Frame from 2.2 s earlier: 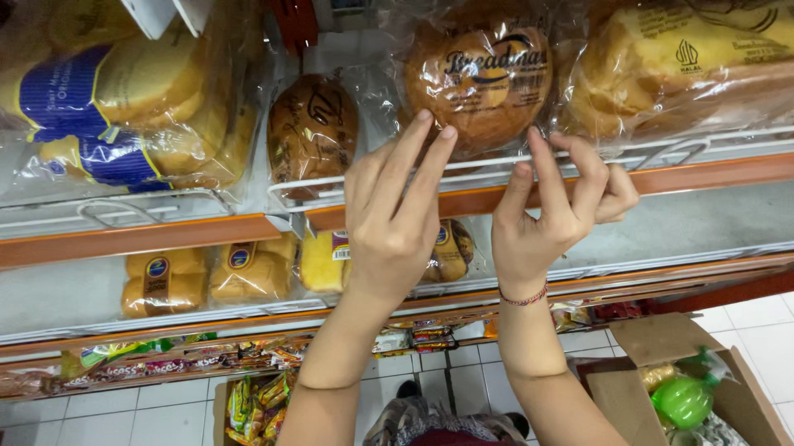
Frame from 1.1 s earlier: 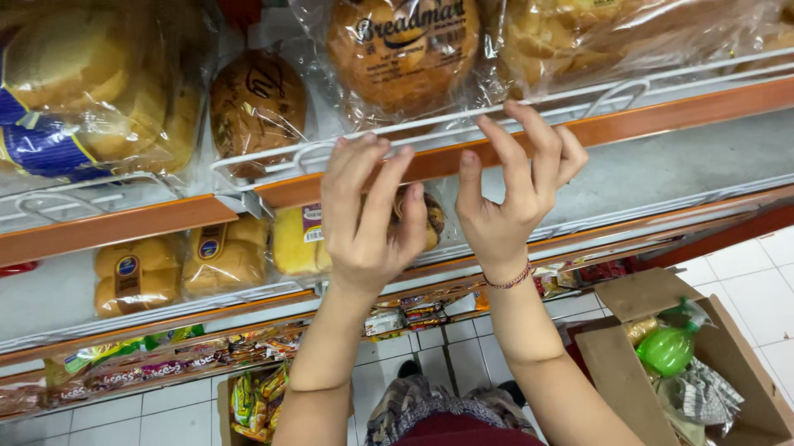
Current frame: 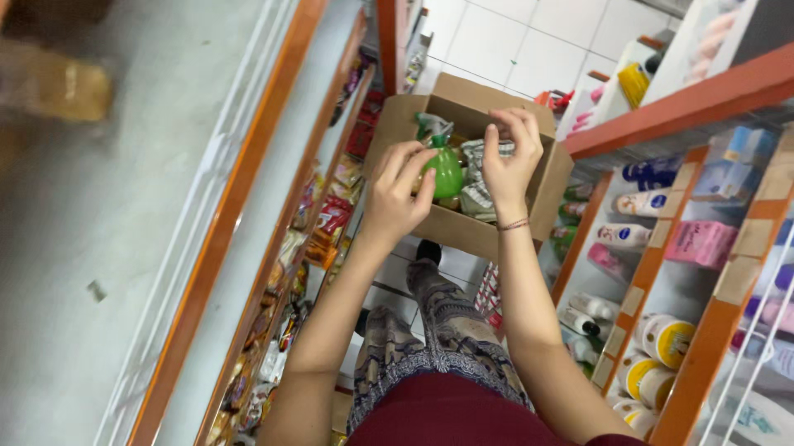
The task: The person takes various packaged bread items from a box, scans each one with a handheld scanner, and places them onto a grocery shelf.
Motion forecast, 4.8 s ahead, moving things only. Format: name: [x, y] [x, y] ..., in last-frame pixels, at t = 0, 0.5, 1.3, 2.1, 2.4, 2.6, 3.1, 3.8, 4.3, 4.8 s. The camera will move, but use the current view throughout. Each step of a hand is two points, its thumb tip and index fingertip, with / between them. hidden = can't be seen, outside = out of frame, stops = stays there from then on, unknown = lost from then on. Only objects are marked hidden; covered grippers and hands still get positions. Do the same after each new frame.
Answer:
green spray bottle: [443, 168] [439, 173] [451, 134] stops
black and white checkered cloth: [478, 176] [486, 162] [473, 177] [476, 143] [481, 148] [478, 151] [474, 149] [486, 165] stops
oval brown Lio Bakery bread in clear wrap: hidden hidden [520, 146] [520, 146] [514, 145] [510, 146] [525, 131] [526, 133] [462, 175] [277, 249]
left hand: [428, 171]/[429, 151] [449, 151]/[418, 142] [466, 141]/[460, 126] [468, 160]/[474, 137] [473, 165]/[488, 145] [477, 161]/[488, 145] [503, 169]/[497, 146] [477, 140]/[489, 125] [394, 148]/[429, 141] [186, 268]/[245, 230]
right hand: [493, 126]/[492, 116] [506, 151]/[520, 136] [485, 178]/[502, 166] [501, 162]/[510, 151] [504, 166]/[505, 166] [509, 163]/[509, 161] [519, 155]/[524, 144] [551, 137]/[568, 116] [485, 167]/[482, 130] [344, 212]/[322, 169]

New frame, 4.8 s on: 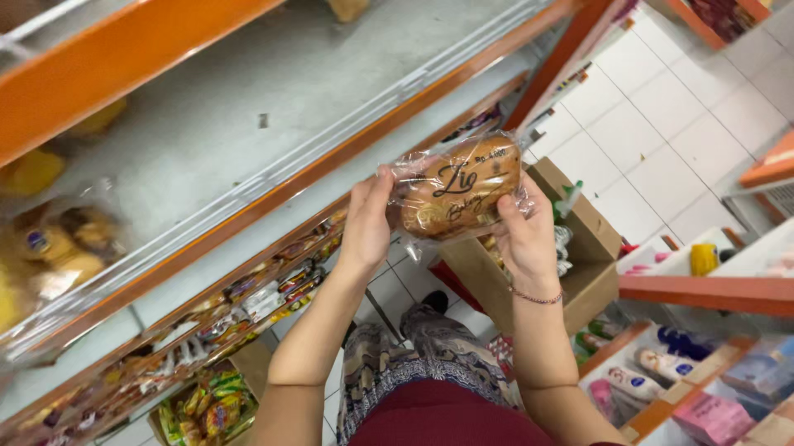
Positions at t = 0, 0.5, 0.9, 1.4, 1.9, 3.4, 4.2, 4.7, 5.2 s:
oval brown Lio Bakery bread in clear wrap: [458, 187] [237, 240] outside outside outside outside hidden hidden hidden
pack of yellow bread rolls with brown label: [500, 239] [500, 239] [500, 239] [500, 239] [500, 239] [500, 239] [500, 239] [500, 239] [552, 245]
left hand: [385, 166]/[426, 170] [250, 287]/[200, 222] [81, 394]/outside outside outside [305, 239]/[288, 234] [578, 248]/[588, 239] [528, 250]/[545, 231] [536, 246]/[545, 227]
right hand: [503, 196]/[496, 163] [304, 262]/[290, 182] [120, 337]/[126, 213] outside outside [370, 218]/[378, 212] [658, 287]/[673, 284] [596, 264]/[603, 259] [584, 265]/[591, 260]

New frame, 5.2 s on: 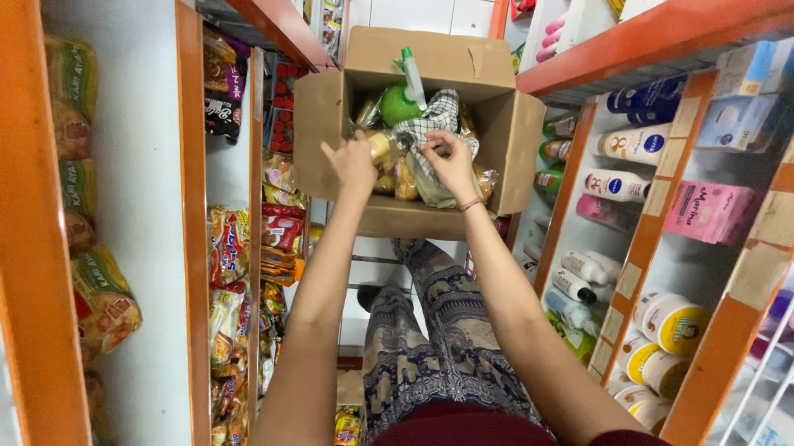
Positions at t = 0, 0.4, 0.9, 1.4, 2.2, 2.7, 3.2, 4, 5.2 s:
pale green cloth: [431, 187] [431, 187] [431, 187] [444, 173] [457, 173] [454, 226] [331, 189] [418, 281] [403, 163]
pack of yellow bread rolls with brown label: [380, 150] [424, 154] [527, 166] [535, 172] [504, 215] [523, 216] [443, 216] [494, 277] [562, 167]
left hand: [366, 167]/[357, 137] [409, 157]/[405, 150] [465, 198]/[456, 170] [453, 187]/[459, 174] [498, 228]/[488, 167] [490, 308]/[500, 246] [303, 259]/[344, 186] [450, 370]/[486, 307] [433, 181]/[404, 150]
right hand: [422, 148]/[425, 136] [465, 154]/[435, 142] [575, 155]/[531, 123] [578, 161]/[537, 130] [526, 209]/[477, 155] [520, 209]/[460, 138] [520, 165]/[464, 138] [475, 265]/[423, 158] [621, 163]/[583, 127]

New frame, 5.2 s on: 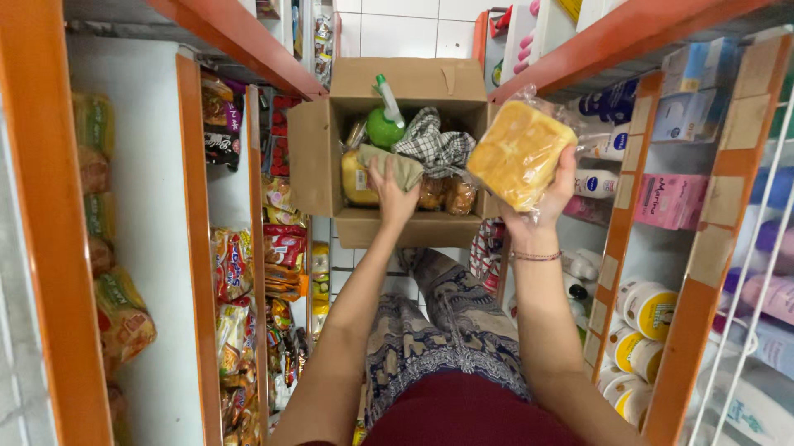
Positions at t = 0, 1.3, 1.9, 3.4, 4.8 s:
black and white checkered cloth: [433, 141] [515, 186] [397, 128] [407, 132] [375, 159]
pale green cloth: [390, 166] [437, 165] stops
pack of yellow bread rolls with brown label: [521, 154] [480, 144] [461, 202] [457, 211] [521, 151]
left hand: [419, 181]/[389, 154] [513, 228]/[511, 182] [422, 185]/[383, 145] [412, 188]/[398, 152] [437, 155]/[436, 148]
right hand: [575, 146]/[540, 117] [522, 180]/[493, 153] [502, 193]/[457, 163] [505, 200]/[443, 149] [559, 170]/[543, 136]

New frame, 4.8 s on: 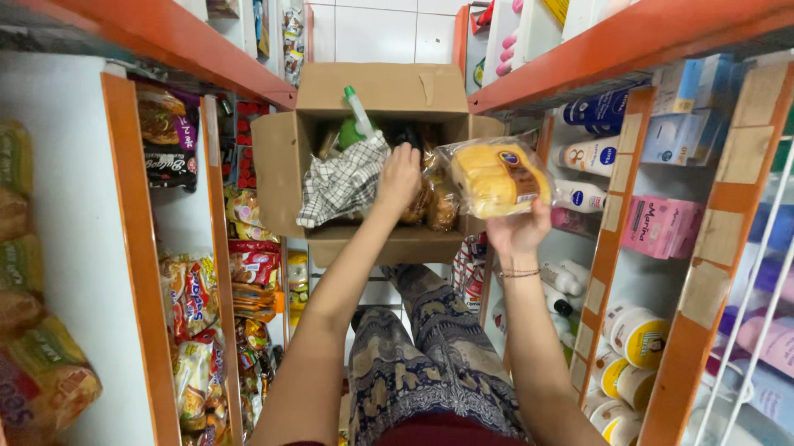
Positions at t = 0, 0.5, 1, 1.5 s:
pack of yellow bread rolls with brown label: [499, 176] [491, 172] [482, 168] [449, 171]
black handheld barcode scanner: [408, 138] [416, 143] [377, 159] [427, 282]
left hand: [413, 168]/[413, 160] [409, 156]/[403, 147] [410, 185]/[402, 169] [451, 301]/[434, 266]
right hand: [539, 199]/[523, 158] [506, 205]/[524, 155] [498, 209]/[515, 160] [478, 219]/[497, 162]

